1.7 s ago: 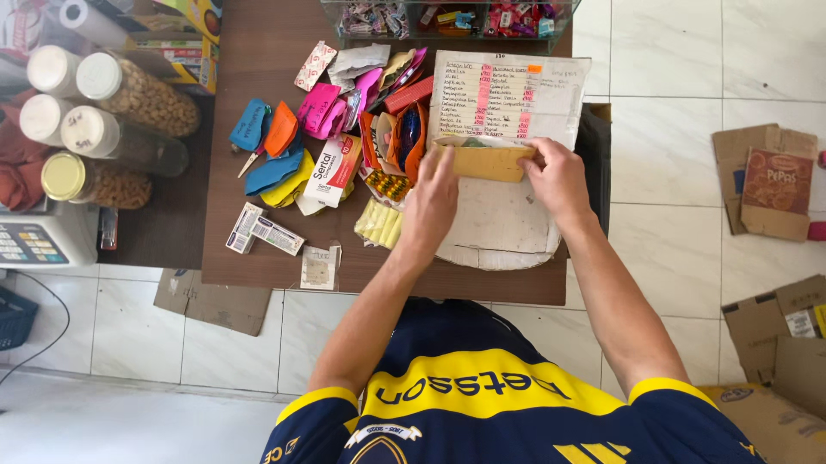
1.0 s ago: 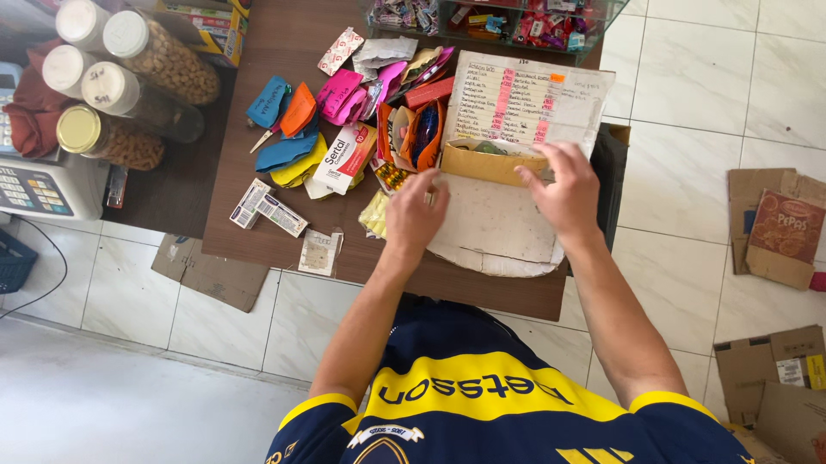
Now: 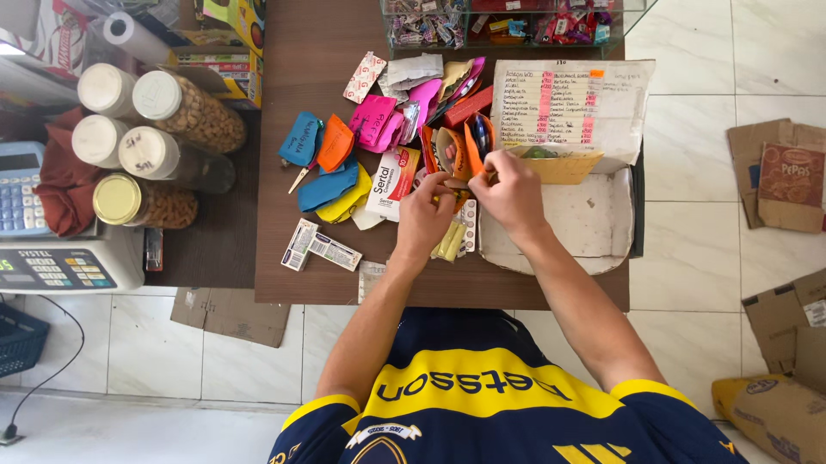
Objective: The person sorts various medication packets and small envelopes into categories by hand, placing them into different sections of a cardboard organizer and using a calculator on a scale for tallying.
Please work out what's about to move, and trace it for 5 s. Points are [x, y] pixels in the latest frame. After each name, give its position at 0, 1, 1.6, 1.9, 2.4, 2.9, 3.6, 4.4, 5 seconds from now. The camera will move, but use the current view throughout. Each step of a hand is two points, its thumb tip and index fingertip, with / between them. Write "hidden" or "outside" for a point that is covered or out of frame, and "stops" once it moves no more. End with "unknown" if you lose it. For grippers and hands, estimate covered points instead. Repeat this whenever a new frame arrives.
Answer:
orange envelope labeled Uvasal: [478, 146] [553, 185] [532, 182] stops
small tan envelope labeled Amoxicilina: [450, 151] [450, 151] [450, 151] [450, 151] [450, 151] [450, 151] [447, 154] [504, 157] [609, 178]
left hand: [448, 200]/[453, 178] [509, 197]/[511, 179] [499, 193]/[487, 171] [501, 199]/[492, 176] [502, 191]/[493, 169] [436, 198]/[438, 182] [413, 203]/[416, 188] [433, 200]/[435, 181] [598, 234]/[591, 200]
right hand: [482, 176]/[488, 173] [588, 188]/[600, 191] [570, 192]/[589, 168] [556, 200]/[569, 180] [556, 200]/[577, 173] [453, 201]/[460, 173] [445, 188]/[442, 156] [532, 165]/[539, 135] [637, 177]/[630, 153]

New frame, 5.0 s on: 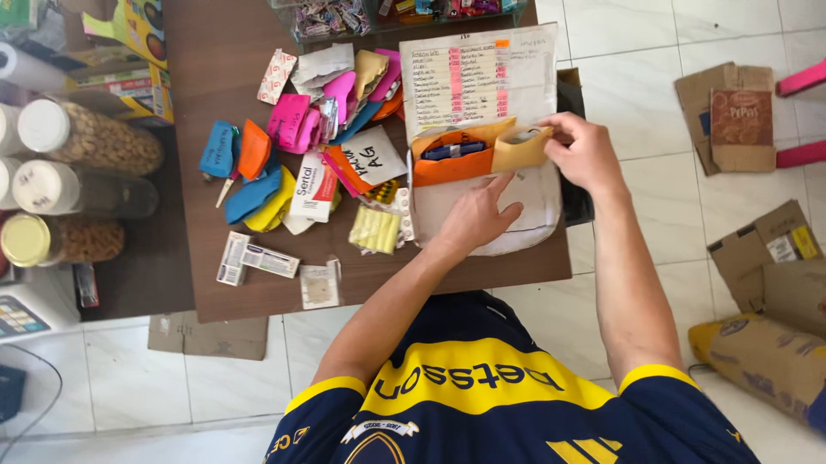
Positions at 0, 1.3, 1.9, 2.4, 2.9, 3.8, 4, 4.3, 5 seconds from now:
orange envelope labeled Uvasal: [453, 160] [453, 160] [453, 160] [453, 160] [453, 160] [459, 164] [460, 166] [466, 173] [461, 179]
small tan envelope labeled Amoxicilina: [521, 150] [527, 144] [518, 149] [511, 151] [541, 166] [522, 150] [521, 154] [522, 140] [523, 155]
left hand: [520, 207]/[512, 174] [515, 185]/[509, 171] [378, 218]/[378, 208] [371, 220]/[375, 210] [494, 207]/[484, 178] [445, 186]/[435, 162] [444, 186]/[438, 180] [463, 200]/[457, 198] [487, 206]/[492, 177]
right hand: [549, 145]/[539, 122] [543, 131]/[550, 116] [379, 193]/[367, 177] [508, 161]/[508, 142] [574, 165]/[588, 160] [545, 149]/[546, 123] [533, 150]/[545, 131] [538, 149]/[550, 137] [532, 159]/[548, 147]

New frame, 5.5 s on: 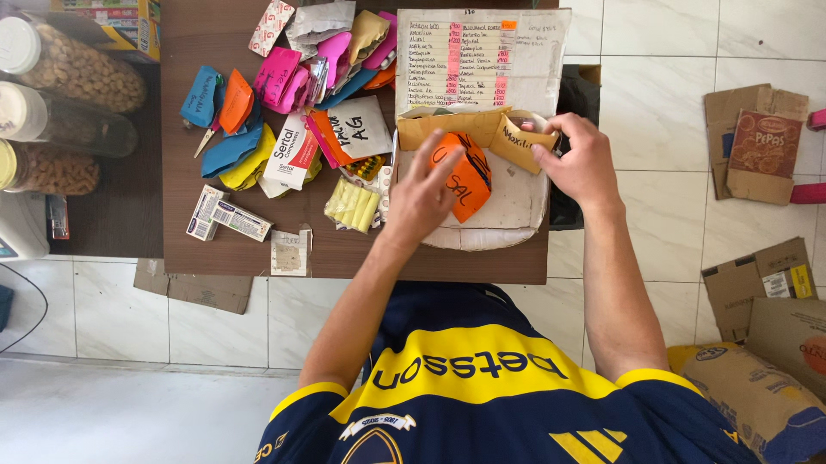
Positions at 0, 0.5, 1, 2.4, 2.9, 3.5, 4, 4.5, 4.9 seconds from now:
large tan envelope labeled Actron: [452, 129] [452, 129] [466, 125] [495, 108] [499, 119] [475, 142] [475, 144] [468, 147] [461, 142]
small tan envelope labeled Amoxicilina: [523, 142] [515, 139] [515, 134] [542, 131] [541, 130] [518, 118] [528, 117] [514, 119] [500, 115]
left hand: [438, 180]/[464, 147] [417, 144]/[425, 110] [436, 131]/[433, 129] [448, 159]/[434, 149] [457, 191]/[437, 154] [445, 188]/[428, 160] [438, 184]/[431, 145] [437, 186]/[444, 153] [440, 192]/[446, 161]
right hand: [531, 146]/[546, 134] [520, 150]/[531, 124] [525, 142]/[537, 136] [537, 129]/[542, 113] [535, 128]/[542, 114] [536, 112]/[533, 106] [526, 118]/[533, 91] [510, 143]/[508, 132] [489, 136]/[496, 128]

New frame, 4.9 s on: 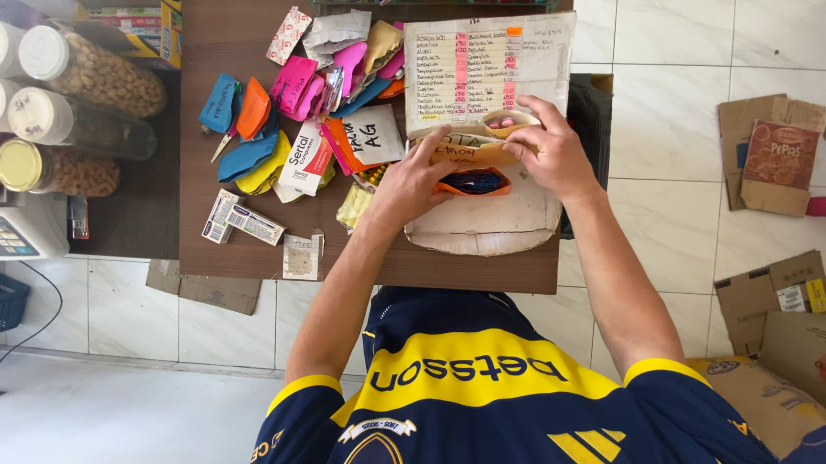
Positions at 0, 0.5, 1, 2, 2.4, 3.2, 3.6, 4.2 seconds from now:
large tan envelope labeled Actron: [470, 151] [467, 137] [471, 136] [458, 127] stops
orange envelope labeled Uvasal: [472, 183] [473, 168] [467, 154] [462, 150] [454, 149] stops
small tan envelope labeled Amoxicilina: [510, 125] [544, 120] [537, 143] [528, 140] stops
left hand: [448, 200]/[455, 169] [448, 182]/[449, 148] [436, 170]/[432, 136] [434, 170]/[421, 135] [423, 184]/[407, 151] [340, 180]/[334, 166] [207, 147]/[197, 132] [228, 115]/[217, 102]
right hand: [498, 145]/[506, 138] [564, 118]/[562, 104] [551, 137]/[566, 133] [531, 145]/[548, 114] [549, 168]/[567, 137] [500, 147]/[507, 142] [251, 132]/[256, 120] [209, 117]/[219, 85]

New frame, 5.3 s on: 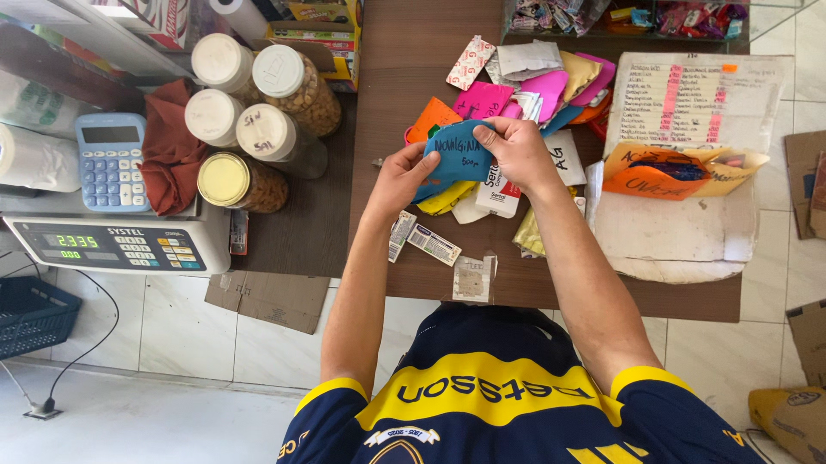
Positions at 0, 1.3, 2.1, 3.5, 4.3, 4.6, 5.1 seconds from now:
blue envelope labeled Novalgina: [460, 152] [709, 189] [722, 187] stops
small orange envelope: [432, 120] [432, 120] [432, 120] [432, 120] [435, 130] [436, 124] [460, 131]
left hand: [441, 154]/[445, 146] [665, 194]/[669, 160] [648, 191]/[648, 159] [607, 206]/[608, 177] [415, 130]/[408, 106] [422, 132]/[411, 107] [446, 150]/[455, 153]
right hand: [473, 122]/[468, 125] [741, 188]/[748, 181] [747, 186]/[777, 174] [746, 193]/[790, 167] [441, 160]/[450, 133] [437, 138]/[449, 113] [469, 109]/[477, 83]

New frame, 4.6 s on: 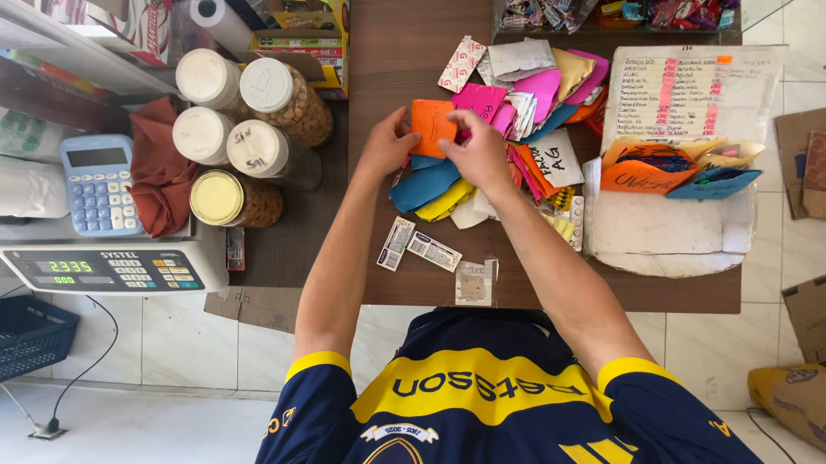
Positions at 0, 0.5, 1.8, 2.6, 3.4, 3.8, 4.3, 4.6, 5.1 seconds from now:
small orange envelope: [434, 128] [459, 137] [643, 191] [632, 185] [654, 184] stops
white envelope labeled Factor AG: [554, 159] [554, 159] [554, 159] [554, 159] [554, 159] [563, 154] [571, 183] [549, 191] [568, 194]
left hand: [420, 136]/[407, 111] [446, 156]/[455, 158] [625, 224]/[608, 194] [625, 220]/[605, 196] [577, 235]/[570, 219] [544, 240]/[541, 225] [539, 207]/[524, 170] [531, 202]/[526, 188] [563, 240]/[563, 221]
right hand: [436, 143]/[446, 117] [468, 115]/[475, 87] [647, 204]/[659, 190] [646, 194]/[652, 185] [595, 204]/[596, 191] [560, 188]/[549, 173] [613, 175]/[614, 153] [589, 185]/[602, 166] [582, 200]/[573, 190]

